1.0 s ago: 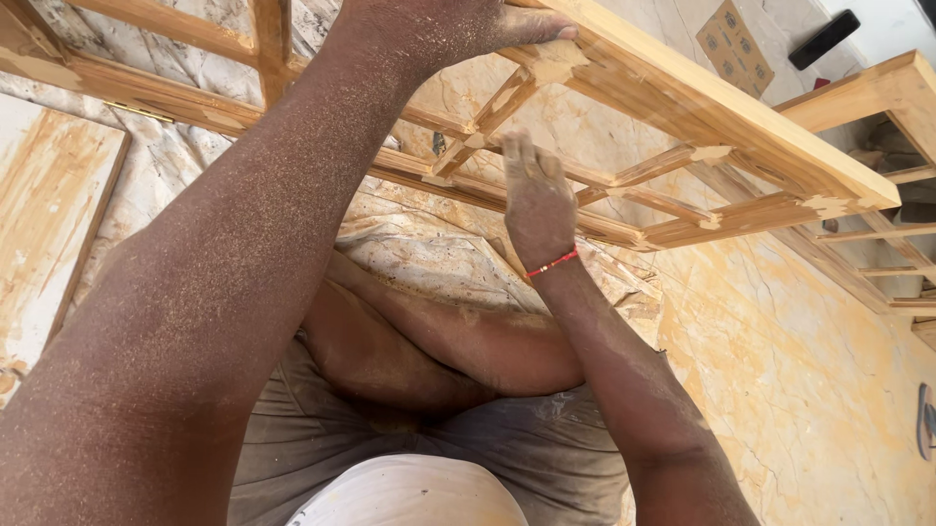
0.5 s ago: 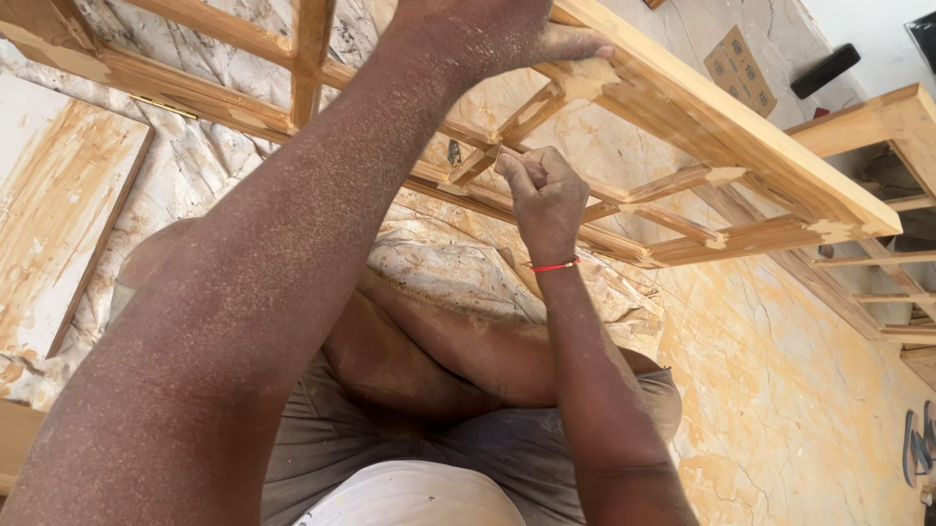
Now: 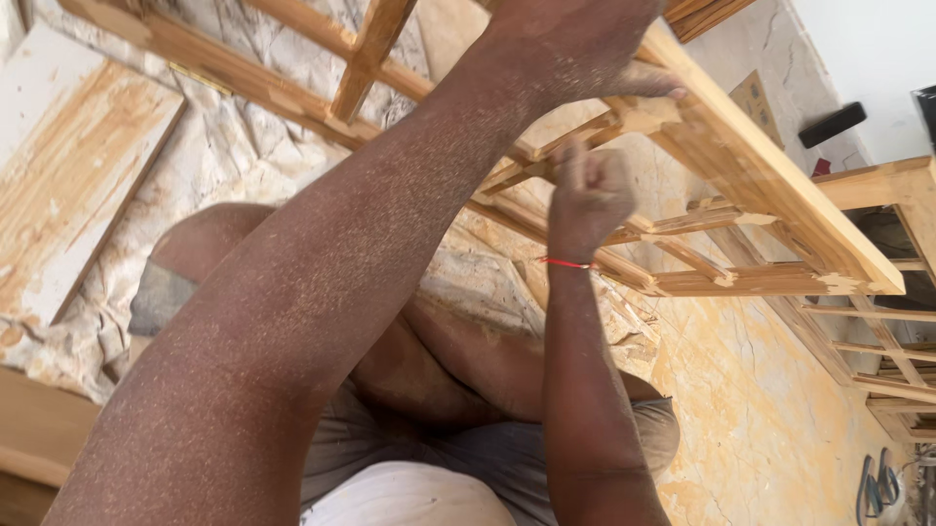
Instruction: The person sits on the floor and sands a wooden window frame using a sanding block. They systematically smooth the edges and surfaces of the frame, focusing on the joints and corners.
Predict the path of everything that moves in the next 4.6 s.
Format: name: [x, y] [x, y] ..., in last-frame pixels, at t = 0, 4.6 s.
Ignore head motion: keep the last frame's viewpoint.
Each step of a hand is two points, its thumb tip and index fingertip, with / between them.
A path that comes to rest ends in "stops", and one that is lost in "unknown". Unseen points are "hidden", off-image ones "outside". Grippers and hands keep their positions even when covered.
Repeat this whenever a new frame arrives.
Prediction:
light wooden window frame: [538, 165] [546, 185]
left hand: [670, 98]/[638, 11] outside
right hand: [571, 141]/[564, 174] [531, 70]/[567, 71]

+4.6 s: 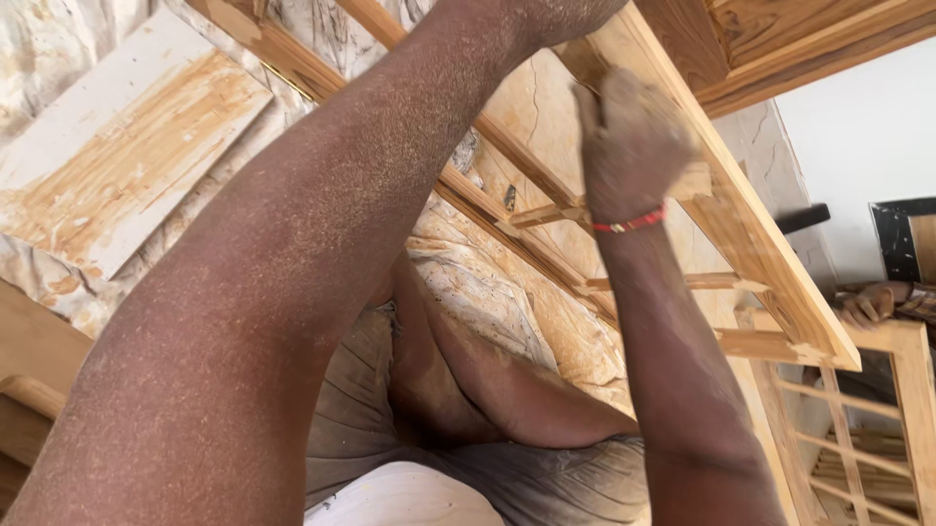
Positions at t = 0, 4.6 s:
light wooden window frame: [579, 209] [614, 253]
left hand: outside/[630, 3] [625, 11]/outside
right hand: [577, 97]/[612, 102] [522, 102]/[498, 106]

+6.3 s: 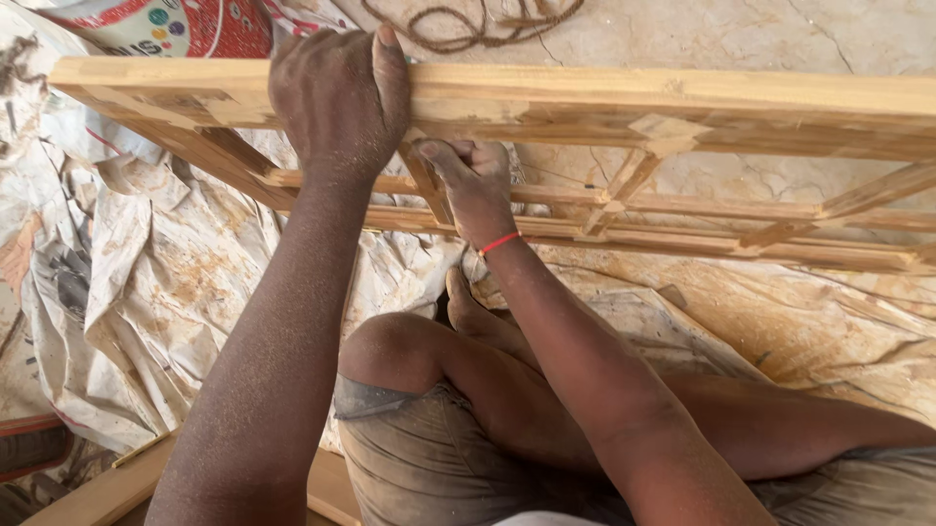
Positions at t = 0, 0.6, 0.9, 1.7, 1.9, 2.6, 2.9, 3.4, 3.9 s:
small piece of sandpaper: [421, 146] [415, 139] [422, 148] [411, 154] [411, 144] [419, 148] [417, 141] [428, 179] [423, 172]
left hand: [377, 31]/[376, 81] [372, 30]/[371, 76] [380, 34]/[375, 79] [374, 36]/[371, 81] [368, 35]/[371, 80] [363, 39]/[368, 66] [369, 30]/[359, 29] [377, 22]/[368, 35] [372, 27]/[367, 29]
right hand: [423, 147]/[419, 152] [417, 142]/[423, 153] [422, 145]/[418, 154] [413, 148]/[418, 160] [407, 156]/[430, 177] [419, 157]/[426, 159] [411, 161]/[428, 159] [407, 176]/[436, 163] [413, 179]/[438, 168]

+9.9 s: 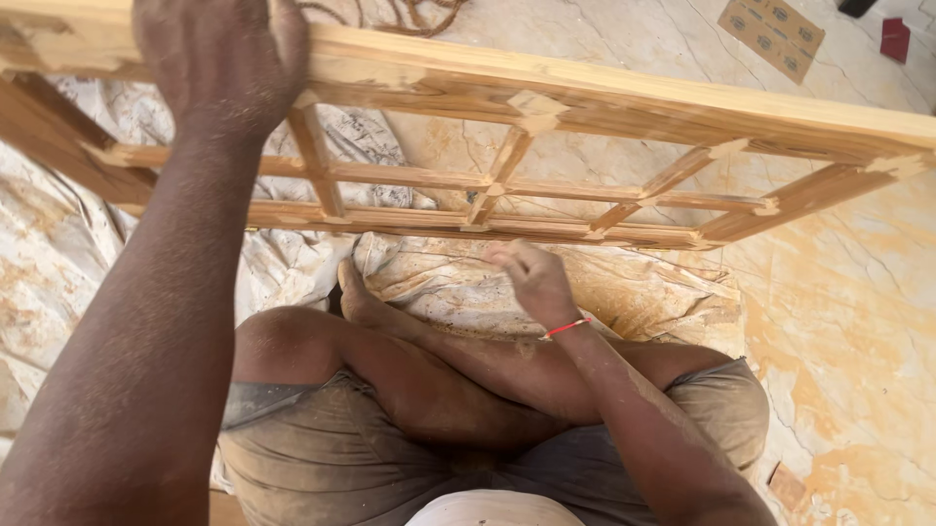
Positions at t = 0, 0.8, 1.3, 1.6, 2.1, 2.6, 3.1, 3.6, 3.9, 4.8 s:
light wooden window frame: hidden [482, 172] [504, 170] [510, 174] [502, 169] [490, 165] [462, 157] [427, 159] [402, 165] [384, 176]
small piece of sandpaper: [494, 253] [543, 159] [555, 164] [553, 173] [535, 173] [516, 171] [490, 163] [450, 166] [422, 171] [575, 226]
right hand: [495, 246]/[489, 246] [542, 170]/[543, 166] [549, 171]/[548, 160] [561, 187]/[549, 169] [556, 186]/[529, 164] [549, 170]/[507, 149] [515, 156]/[478, 144] [471, 166]/[435, 149] [454, 177]/[422, 157] [579, 224]/[574, 222]

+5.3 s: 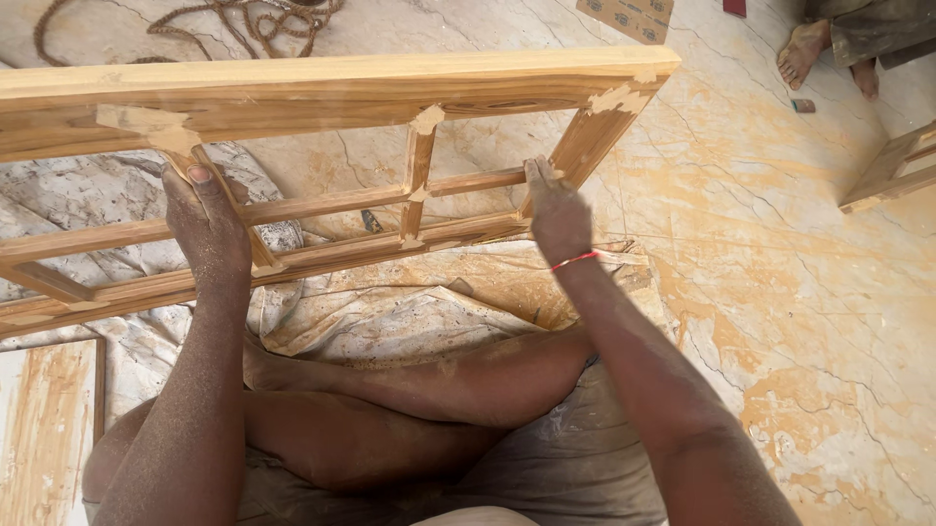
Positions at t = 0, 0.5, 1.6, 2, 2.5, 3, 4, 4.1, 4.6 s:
small piece of sandpaper: [535, 167] [502, 180] [533, 174] [554, 181] [558, 167] [584, 137] [563, 160] [601, 111] [574, 144]
left hand: [196, 169]/[213, 178] [203, 172]/[209, 173] [200, 166]/[213, 173] [223, 167]/[185, 168] [233, 201]/[208, 186] [232, 193]/[210, 180] [232, 193]/[207, 180] [234, 195]/[209, 182] [236, 204]/[217, 189]
right hand: [544, 193]/[523, 162] [538, 204]/[524, 179] [539, 208]/[524, 170] [554, 180]/[560, 185] [559, 169]/[567, 182] [575, 140]/[592, 158] [576, 130]/[592, 144] [591, 112]/[603, 130] [584, 119]/[593, 141]

